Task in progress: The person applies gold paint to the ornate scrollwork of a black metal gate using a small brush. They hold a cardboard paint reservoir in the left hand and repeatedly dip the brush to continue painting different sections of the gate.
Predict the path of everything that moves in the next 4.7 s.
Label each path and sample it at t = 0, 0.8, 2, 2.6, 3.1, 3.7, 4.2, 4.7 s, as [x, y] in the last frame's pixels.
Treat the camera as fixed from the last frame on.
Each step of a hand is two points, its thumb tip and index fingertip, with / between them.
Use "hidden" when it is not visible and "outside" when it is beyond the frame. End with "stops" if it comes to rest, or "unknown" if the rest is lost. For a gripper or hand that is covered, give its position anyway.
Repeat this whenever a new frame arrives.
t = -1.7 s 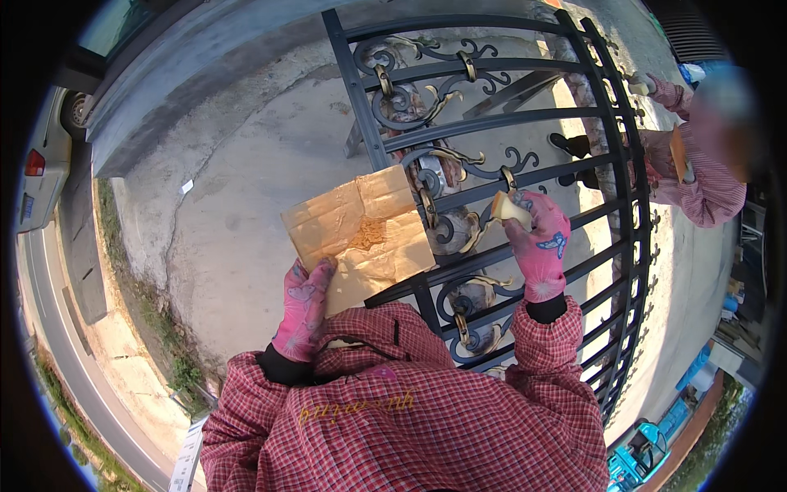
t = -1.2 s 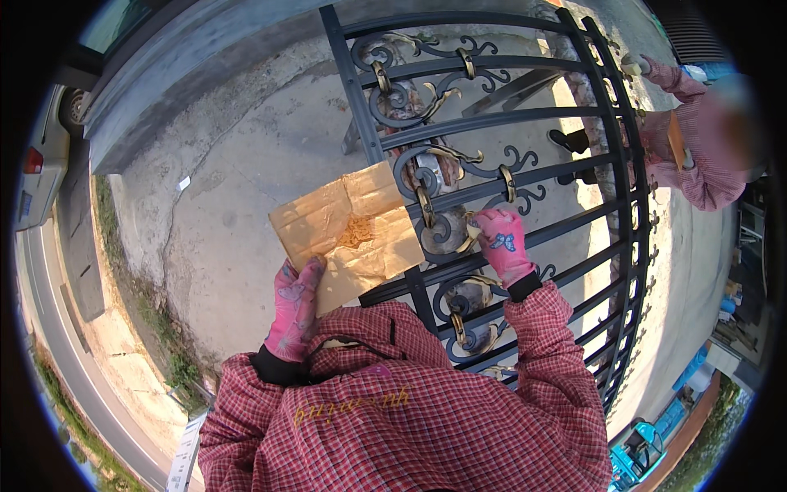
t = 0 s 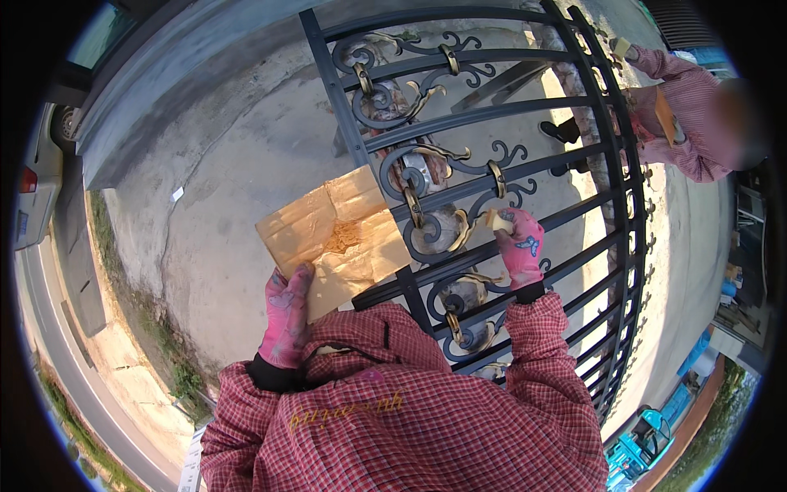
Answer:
gold-painted cardboard palette: [336, 239] [333, 238] [306, 234] [294, 237] [296, 237] [300, 235] [303, 237] [327, 217]
small pale sponge brush: [498, 221] [503, 214] [445, 201] [420, 184] [423, 186] [437, 218] [431, 232] [439, 213]
left hand: [305, 265]/[309, 254] [299, 264]/[305, 255] [277, 262]/[283, 249] [269, 265]/[275, 256] [271, 266]/[278, 255] [274, 265]/[281, 254] [276, 267]/[281, 255] [294, 235]/[300, 224]
right hand: [497, 234]/[501, 214] [500, 224]/[505, 206] [448, 209]/[445, 185] [427, 192]/[418, 177] [431, 193]/[421, 174] [441, 223]/[432, 209] [440, 232]/[431, 225] [430, 232]/[446, 204]

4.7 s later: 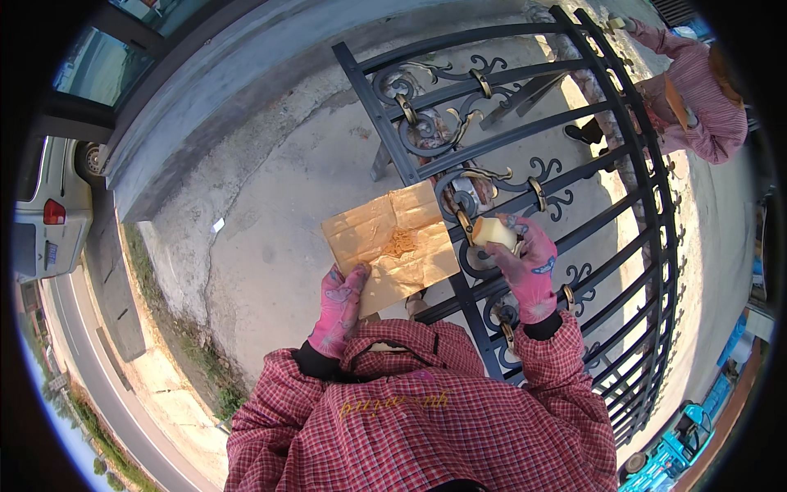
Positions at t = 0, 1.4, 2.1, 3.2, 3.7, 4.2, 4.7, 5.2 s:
gold-painted cardboard palette: [391, 245] [444, 102] [464, 105] [462, 85] [455, 71] [453, 73] [461, 87] [466, 97]
small pale sponge brush: [493, 232] [480, 272] [478, 272] [466, 246] [459, 239] [460, 258] [496, 159] [492, 122]
left hand: [362, 264]/[365, 253] [416, 79]/[421, 83] [443, 77]/[448, 80] [442, 57]/[447, 64] [436, 45]/[439, 54] [435, 46]/[438, 55] [439, 64]/[450, 72] [446, 75]/[455, 83]
right hand: [487, 250]/[498, 224] [472, 266]/[488, 274] [469, 262]/[482, 270] [459, 240]/[474, 250] [453, 236]/[472, 245] [455, 250]/[473, 263] [483, 157]/[515, 169] [481, 127]/[508, 124]

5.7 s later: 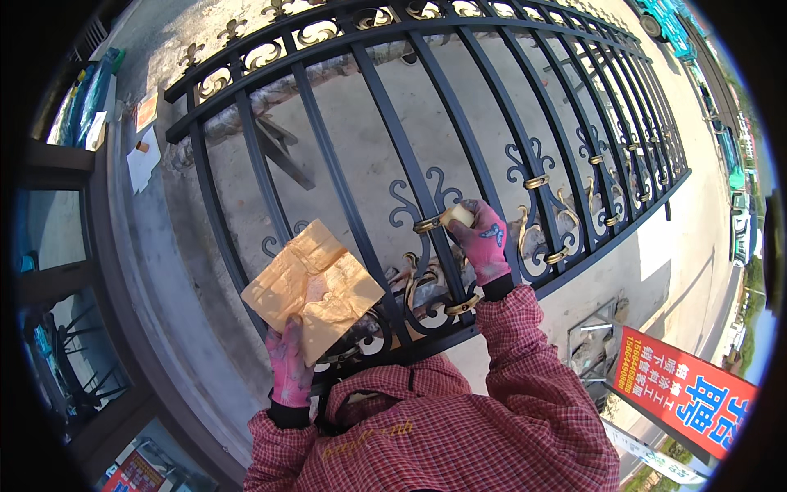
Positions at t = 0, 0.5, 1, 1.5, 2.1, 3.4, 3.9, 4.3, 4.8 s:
gold-painted cardboard palette: [314, 289] [314, 279] [314, 276] [313, 281] [303, 302] [331, 361] [331, 386] [333, 393] [335, 392]
small pale sponge brush: [457, 218] [458, 216] [464, 217] [451, 223] [435, 227] [355, 353] [420, 211] [417, 216] [419, 210]
left hand: [292, 318]/[290, 302] [291, 308]/[288, 292] [292, 303]/[290, 289] [291, 309]/[290, 298] [286, 333]/[288, 320] [330, 387]/[324, 370] [334, 418]/[330, 405] [340, 425]/[334, 412] [341, 424]/[339, 411]
right hand: [454, 224]/[465, 207] [454, 222]/[463, 204] [460, 222]/[471, 209] [450, 228]/[463, 210] [450, 231]/[441, 216] [376, 345]/[347, 348] [429, 204]/[412, 211] [417, 210]/[404, 218] [424, 202]/[406, 210]

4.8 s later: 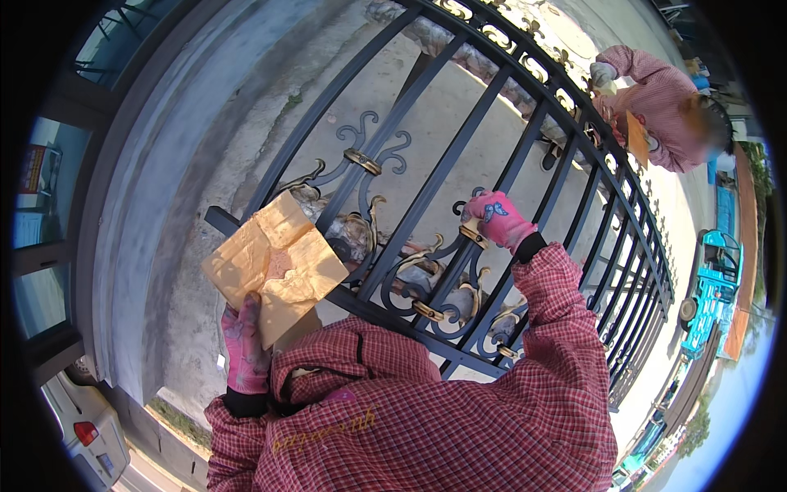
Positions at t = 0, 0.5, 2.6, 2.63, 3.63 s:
gold-painted cardboard palette: [275, 266] [281, 264] [324, 269] [324, 270] [300, 266]
small pale sponge brush: [471, 224] [466, 226] [372, 254] [368, 261] [441, 241]
left hand: [249, 295]/[254, 285] [256, 291]/[259, 279] [301, 294]/[306, 281] [301, 293]/[306, 281] [273, 295]/[277, 284]
right hand: [478, 224]/[465, 214] [474, 231]/[463, 218] [379, 273]/[368, 251] [380, 274]/[369, 252] [437, 250]/[437, 232]

